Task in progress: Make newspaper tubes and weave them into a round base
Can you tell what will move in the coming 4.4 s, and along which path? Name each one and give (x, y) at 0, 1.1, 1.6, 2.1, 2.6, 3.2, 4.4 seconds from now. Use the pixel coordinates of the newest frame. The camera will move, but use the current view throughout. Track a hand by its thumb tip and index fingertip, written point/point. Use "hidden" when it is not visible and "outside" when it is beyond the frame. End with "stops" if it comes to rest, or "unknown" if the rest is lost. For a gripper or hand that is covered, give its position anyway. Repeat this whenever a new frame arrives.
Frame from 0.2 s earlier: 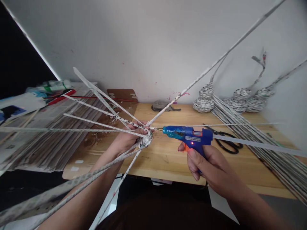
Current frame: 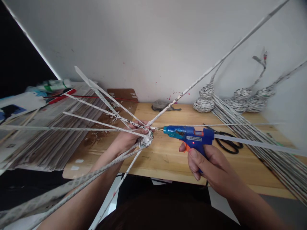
blue hot glue gun: (193, 138) (192, 137) (190, 137) (181, 136) (169, 137) (134, 121) (116, 121)
woven newspaper base with spokes: (147, 138) (146, 139) (147, 139) (143, 139) (135, 140) (77, 128) (102, 128)
left hand: (151, 132)/(147, 126) (151, 132)/(148, 126) (151, 132)/(149, 127) (147, 132)/(145, 127) (139, 133)/(138, 128) (78, 121)/(73, 107) (109, 119)/(105, 113)
right hand: (190, 149)/(182, 151) (188, 148)/(185, 155) (186, 149)/(188, 159) (178, 148)/(186, 160) (169, 147)/(179, 154) (136, 119)/(134, 131) (108, 133)/(108, 130)

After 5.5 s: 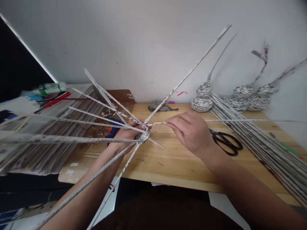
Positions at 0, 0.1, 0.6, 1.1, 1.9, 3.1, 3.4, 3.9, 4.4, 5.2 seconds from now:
woven newspaper base with spokes: (144, 134) (144, 134) (145, 134) (147, 134) (150, 137) (152, 142) (150, 142) (152, 142) (153, 143) (154, 145)
long rolled newspaper tube: (228, 121) (227, 120) (223, 119) (224, 121) (225, 127) (229, 141) (229, 137) (229, 142) (228, 142) (227, 139)
left hand: (148, 129)/(146, 124) (149, 128)/(146, 125) (150, 128)/(147, 125) (151, 128)/(150, 125) (155, 129)/(152, 127) (159, 133)/(155, 128) (156, 132)/(155, 131) (157, 132)/(154, 129) (159, 135)/(158, 132) (161, 135)/(158, 133)
right hand: (169, 124)/(168, 125) (170, 124)/(168, 125) (170, 125)/(167, 127) (169, 127)/(166, 128) (168, 130)/(168, 131) (165, 132)/(166, 135) (165, 133)/(166, 136) (166, 133)/(167, 139) (167, 135)/(168, 142) (167, 135)/(168, 141)

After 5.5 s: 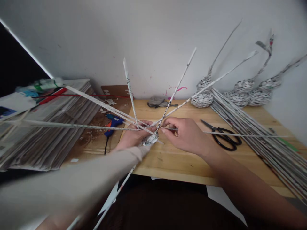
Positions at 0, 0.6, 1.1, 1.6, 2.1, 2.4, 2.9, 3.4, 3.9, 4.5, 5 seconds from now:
woven newspaper base with spokes: (151, 139) (155, 139) (156, 139) (157, 137) (157, 137) (157, 136) (158, 137) (156, 135) (155, 134) (154, 121) (170, 114)
long rolled newspaper tube: (226, 134) (227, 132) (227, 133) (229, 133) (229, 134) (239, 135) (256, 134) (230, 136) (231, 136) (226, 131) (223, 102)
left hand: (158, 129)/(154, 126) (161, 131)/(160, 128) (160, 132)/(162, 128) (160, 130)/(164, 127) (159, 131)/(162, 127) (159, 131)/(162, 127) (161, 132)/(164, 126) (159, 128)/(161, 123) (159, 127)/(158, 121) (155, 114)/(154, 110) (173, 108)/(169, 104)
right hand: (164, 130)/(163, 131) (166, 131)/(163, 135) (164, 129)/(160, 131) (162, 128)/(161, 130) (162, 127)/(164, 131) (163, 129)/(162, 132) (161, 128)/(162, 131) (163, 126)/(162, 130) (158, 129)/(161, 128) (160, 121)/(160, 124) (171, 111)/(173, 110)

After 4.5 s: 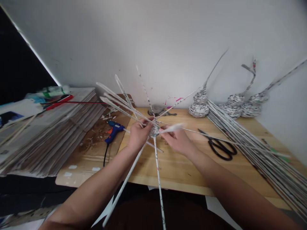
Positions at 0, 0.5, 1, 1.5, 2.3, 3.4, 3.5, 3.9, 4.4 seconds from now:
woven newspaper base with spokes: (154, 130) (169, 123) (172, 123) (176, 125) (168, 129) (169, 129) (169, 128) (168, 128) (165, 131)
long rolled newspaper tube: (221, 141) (217, 114) (219, 118) (222, 111) (237, 109) (234, 114) (240, 116) (243, 113) (243, 107)
left hand: (155, 123)/(154, 119) (172, 118)/(169, 114) (171, 120)/(171, 116) (175, 134)/(179, 117) (172, 123)/(170, 122) stops
right hand: (160, 130)/(160, 133) (171, 120)/(172, 119) (172, 120)/(173, 122) (176, 118)/(178, 120) (168, 122)/(172, 125) (169, 123)/(169, 123) (169, 122)/(169, 124) (172, 122)/(171, 122) (169, 123)/(170, 122)

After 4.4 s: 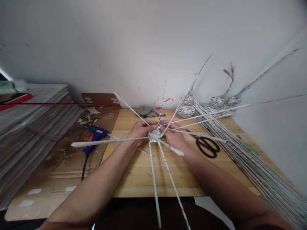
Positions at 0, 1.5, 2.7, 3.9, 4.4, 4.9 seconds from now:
woven newspaper base with spokes: (155, 135) (154, 134) (152, 126) (160, 129) (164, 131) (161, 133)
long rolled newspaper tube: (228, 109) (230, 102) (180, 105) (201, 55) (208, 50) (201, 57)
left hand: (160, 126)/(158, 123) (159, 127)/(157, 126) (154, 119)/(150, 119) (160, 121)/(153, 123) (162, 129)/(159, 125) (158, 129)/(157, 124)
right hand: (159, 126)/(160, 124) (158, 126)/(159, 123) (161, 124)/(159, 119) (159, 119)/(158, 123) (164, 120)/(164, 122) (160, 123)/(161, 126)

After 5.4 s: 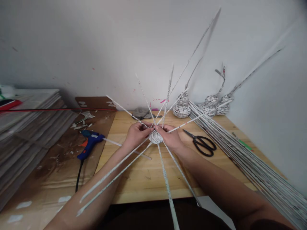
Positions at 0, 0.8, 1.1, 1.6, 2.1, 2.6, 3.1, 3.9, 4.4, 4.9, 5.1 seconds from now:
long rolled newspaper tube: (190, 59) (201, 74) (202, 82) (199, 80) (181, 59) (162, 62) (153, 61) (220, 113) (223, 110) stops
right hand: (155, 126)/(154, 130) (155, 128)/(156, 125) (154, 129)/(155, 127) (154, 128)/(153, 127) (156, 126)/(157, 127) (158, 125)/(160, 129) (158, 126)/(161, 130) (158, 126)/(157, 128) stops

